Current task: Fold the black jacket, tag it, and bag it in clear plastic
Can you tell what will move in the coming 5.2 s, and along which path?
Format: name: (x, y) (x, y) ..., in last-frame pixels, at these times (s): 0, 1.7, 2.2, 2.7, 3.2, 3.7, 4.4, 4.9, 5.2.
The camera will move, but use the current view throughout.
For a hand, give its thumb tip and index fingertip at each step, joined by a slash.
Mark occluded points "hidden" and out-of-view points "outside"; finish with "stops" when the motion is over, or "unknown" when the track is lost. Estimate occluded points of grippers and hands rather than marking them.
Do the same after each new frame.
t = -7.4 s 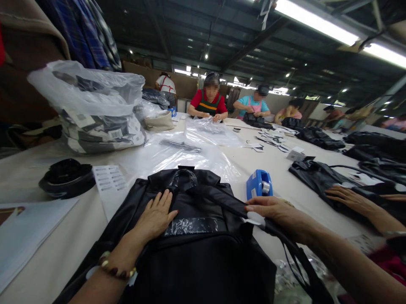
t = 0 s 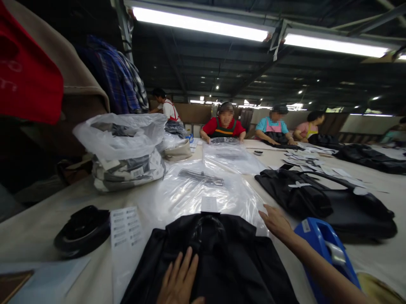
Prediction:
black backpack: (213, 274) outside outside (192, 278) (191, 268) (193, 261) (193, 262) (190, 296) outside
bunch of paper hang tags: (210, 204) (210, 204) (208, 205) (206, 205) (211, 196) (210, 197) (213, 183) (226, 252) (218, 277)
left hand: (194, 294)/(198, 260) (231, 250)/(222, 226) (235, 271)/(225, 240) (237, 268)/(226, 237) (236, 264)/(225, 238) (235, 263)/(226, 238) (235, 263)/(226, 238) (214, 246)/(217, 244) (196, 232)/(203, 224)

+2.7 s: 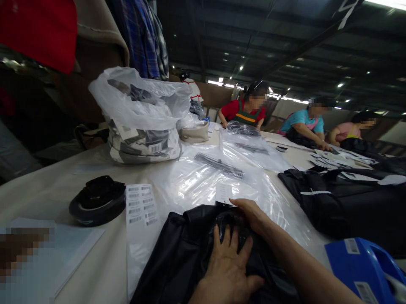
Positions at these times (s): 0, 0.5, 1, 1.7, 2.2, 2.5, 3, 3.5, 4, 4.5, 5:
black backpack: (216, 279) (215, 267) (215, 258) (215, 259) (216, 302) outside outside outside outside stops
bunch of paper hang tags: (224, 194) (231, 186) (228, 187) (236, 172) (249, 253) (239, 278) (240, 289) (233, 296) (237, 288) (235, 295) (236, 294)
left hand: (269, 279)/(251, 237) (271, 276)/(250, 238) (267, 273)/(251, 238) (268, 274)/(250, 237) (239, 245)/(243, 244) (218, 225)/(225, 217) (229, 242)/(235, 219) (229, 240)/(236, 222) (236, 255)/(240, 234) (248, 283)/(239, 235) (247, 281)/(238, 234)
right hand: (229, 198)/(231, 204) (241, 189)/(242, 192) (226, 190)/(229, 195) (231, 178)/(237, 174) (243, 261)/(250, 253) (244, 271)/(244, 271) (251, 291)/(235, 276) (247, 297)/(224, 283) outside/(245, 254) (265, 295)/(256, 246) (270, 262)/(261, 244)

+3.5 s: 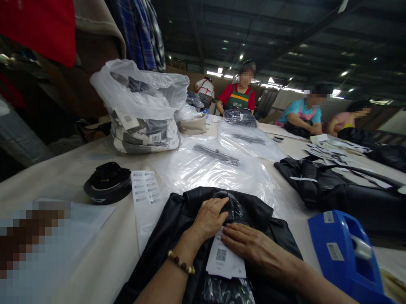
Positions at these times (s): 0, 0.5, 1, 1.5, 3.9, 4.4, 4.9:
black backpack: (219, 270) (219, 269) (221, 269) (219, 268) (240, 209) (235, 201) (238, 206)
left hand: (224, 213)/(229, 200) (229, 225)/(233, 209) (238, 244)/(232, 210) (237, 243)/(231, 210) (227, 189)/(231, 190) (229, 189)/(225, 194) (226, 192)/(227, 194)
right hand: (235, 251)/(217, 242) (242, 261)/(237, 224) (251, 251)/(246, 218) (256, 228)/(251, 217) unknown

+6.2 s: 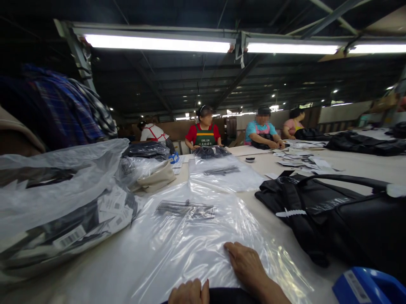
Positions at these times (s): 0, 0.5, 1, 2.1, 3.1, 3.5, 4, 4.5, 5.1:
right hand: (234, 251)/(225, 252) (214, 282)/(210, 261) (223, 252)/(220, 252) (218, 264)/(222, 269) (226, 243)/(233, 255) (226, 243)/(232, 255) (224, 245)/(231, 256) (218, 254)/(223, 256) (231, 260)/(219, 254)

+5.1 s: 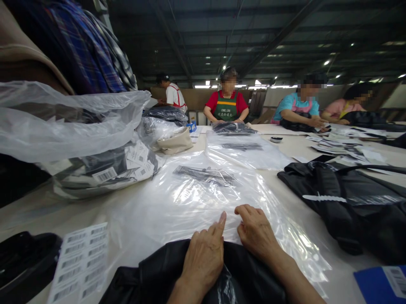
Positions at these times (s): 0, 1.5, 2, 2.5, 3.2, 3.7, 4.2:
black backpack: (219, 282) outside stops
clear plastic packing bag: (206, 197) (200, 204) (205, 202) (206, 202) (207, 203) (205, 213) (209, 213)
left hand: (218, 238)/(225, 214) (135, 212)/(130, 211) (126, 227)/(122, 223) (127, 201)/(129, 205) (131, 219)/(124, 233) (108, 258)/(108, 283) (113, 252)/(119, 266)
right hand: (246, 224)/(235, 217) (294, 261)/(286, 253) (307, 270)/(298, 258) (296, 243)/(304, 243) (293, 250)/(302, 267) (325, 284)/(324, 298) (325, 283)/(326, 297)

